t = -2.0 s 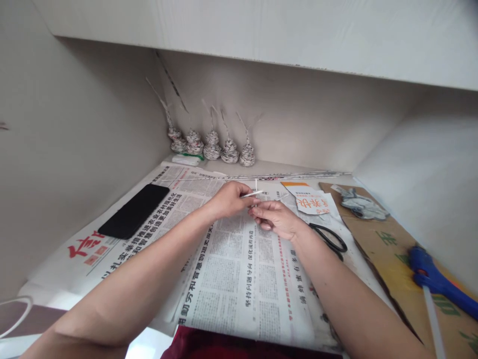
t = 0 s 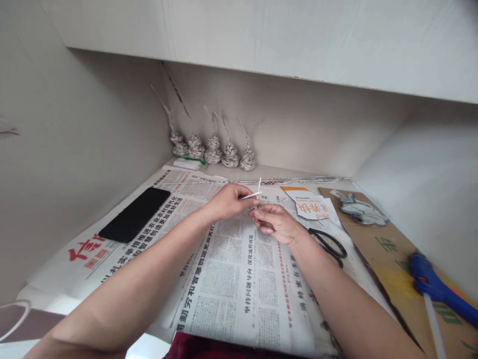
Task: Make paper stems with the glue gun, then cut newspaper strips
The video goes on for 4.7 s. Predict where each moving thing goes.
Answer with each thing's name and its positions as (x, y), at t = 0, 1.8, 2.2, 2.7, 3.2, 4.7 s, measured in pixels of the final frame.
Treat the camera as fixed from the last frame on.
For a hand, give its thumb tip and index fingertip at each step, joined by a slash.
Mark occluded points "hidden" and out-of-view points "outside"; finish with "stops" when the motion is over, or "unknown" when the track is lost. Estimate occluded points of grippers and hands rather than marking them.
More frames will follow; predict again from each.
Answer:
short rolled paper stem: (258, 190) (263, 183) (269, 184) (273, 189) (270, 188) (260, 188)
long rolled paper stem: (240, 198) (250, 212) (251, 207) (245, 203) (249, 204) (246, 199)
left hand: (261, 202)/(253, 211) (295, 219)/(307, 225) (259, 209)/(269, 205) (248, 208)/(252, 205) (249, 205)/(261, 201) (250, 202)/(255, 197)
right hand: (253, 214)/(252, 215) (256, 206)/(258, 211) (261, 203)/(261, 206) (260, 213)/(264, 209) (259, 210)/(261, 207) (256, 207)/(261, 214)

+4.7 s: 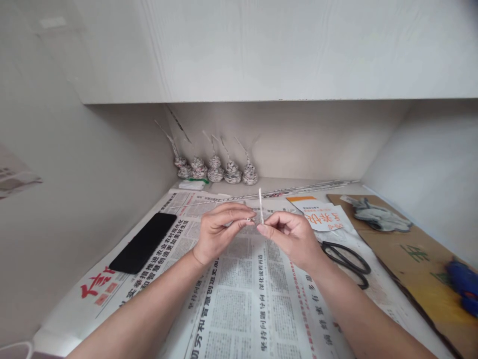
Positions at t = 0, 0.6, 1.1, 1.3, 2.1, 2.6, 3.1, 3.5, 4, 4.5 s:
short rolled paper stem: (261, 206) (253, 212) (254, 217) (254, 217) (255, 216) (261, 213) (262, 207) (258, 213) (259, 214) (261, 215)
long rolled paper stem: (247, 219) (250, 225) (250, 226) (250, 226) (251, 227) (251, 228) (237, 209) (229, 202) stops
left hand: (252, 222)/(257, 217) (255, 225)/(260, 220) (256, 226)/(260, 222) (256, 226)/(260, 222) (256, 227)/(260, 222) (256, 228)/(261, 223) (244, 212)/(247, 205) (242, 209)/(246, 203) (240, 210)/(246, 203) (241, 212)/(249, 207)
right hand: (258, 226)/(265, 234) (256, 232)/(260, 238) (254, 240)/(256, 245) (255, 240)/(257, 245) (258, 238)/(258, 240) (260, 234)/(262, 236) (283, 218)/(273, 209) (281, 224)/(266, 213) (281, 224)/(266, 216) (279, 221)/(271, 221)

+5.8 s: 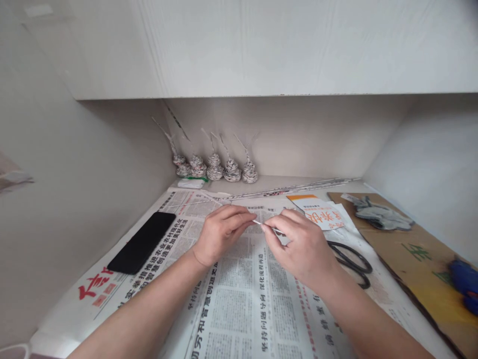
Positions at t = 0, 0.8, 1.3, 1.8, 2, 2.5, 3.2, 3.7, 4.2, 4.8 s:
short rolled paper stem: (267, 227) (264, 225) (271, 226) (272, 223) (267, 216) (267, 210) (262, 218) (263, 221) stops
long rolled paper stem: (226, 207) (225, 208) (224, 210) (224, 211) (221, 212) (223, 212) (230, 222) (233, 221) (232, 223) (233, 225)
right hand: (268, 226)/(267, 232) (261, 224)/(264, 238) (265, 225)/(261, 228) (260, 225)/(260, 220) (264, 222)/(263, 211) (276, 211)/(274, 207) (270, 223)/(256, 218) (269, 223)/(262, 223) (269, 226)/(262, 226) (269, 227)/(259, 229)

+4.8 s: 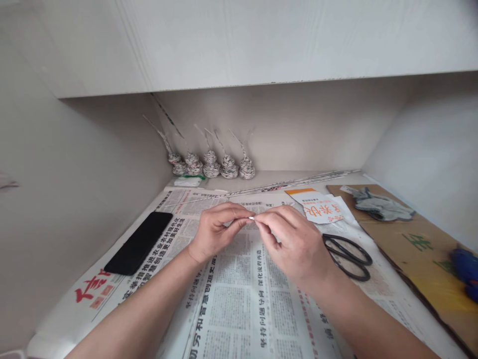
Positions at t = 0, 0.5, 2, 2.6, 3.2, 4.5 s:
short rolled paper stem: (256, 218) (256, 218) (287, 202) (281, 213) (280, 212) (271, 209)
right hand: (264, 223)/(254, 225) (261, 222)/(257, 223) (293, 197)/(295, 195) (287, 209)/(290, 206) (288, 208)/(291, 205) (276, 204)/(275, 206)

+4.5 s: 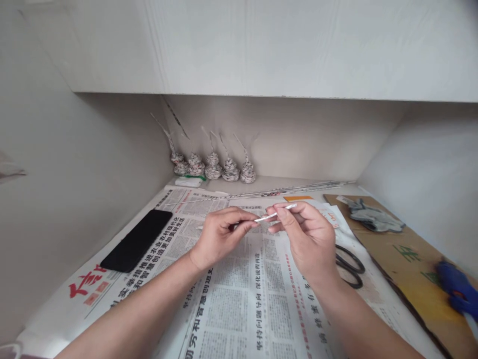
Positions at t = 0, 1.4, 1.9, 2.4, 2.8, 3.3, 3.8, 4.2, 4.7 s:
short rolled paper stem: (275, 213) (252, 218) (252, 223) (252, 226) (256, 232) (277, 267) (279, 278) (277, 277) (276, 274)
long rolled paper stem: (229, 226) (231, 223) (234, 227) (236, 228) (239, 234) (250, 261) (250, 269) stops
blue hot glue gun: (456, 285) (456, 285) (456, 285) outside outside outside outside outside outside
left hand: (256, 224)/(260, 221) (257, 226)/(256, 213) (257, 227)/(260, 219) (260, 229)/(262, 222) (264, 238)/(266, 228) (286, 279)/(290, 266) (289, 294)/(296, 276) (288, 291)/(294, 276) (288, 289)/(293, 273)
right hand: (281, 209)/(278, 211) (255, 220)/(251, 219) (262, 228)/(259, 226) (460, 307)/(445, 281) outside outside outside outside outside/(356, 347)

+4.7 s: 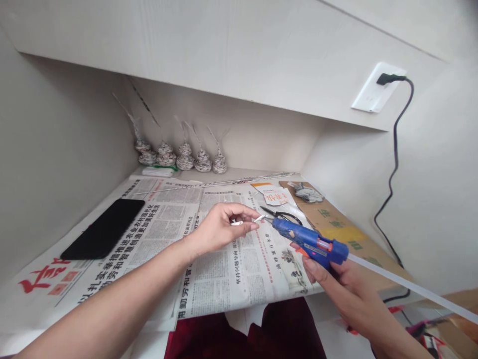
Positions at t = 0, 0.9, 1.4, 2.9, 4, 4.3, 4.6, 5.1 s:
short rolled paper stem: (250, 221) (251, 219) (252, 219) (258, 243) (243, 224) stops
long rolled paper stem: (232, 220) (233, 220) (234, 219) (244, 236) (235, 219) stops
blue hot glue gun: (314, 245) (311, 247) (309, 246) (294, 229) (312, 245) (302, 258) (297, 254) (295, 254)
left hand: (258, 227)/(260, 219) (259, 227)/(261, 219) (259, 227)/(260, 220) (267, 247)/(263, 247) (254, 219)/(248, 219) (256, 220)/(247, 219) stops
right hand: (305, 262)/(293, 250) (304, 265)/(295, 244) (303, 259)/(299, 243) (270, 239)/(278, 230) (295, 257)/(283, 250) (289, 280)/(281, 262) (286, 274)/(279, 251) (286, 272)/(281, 260)

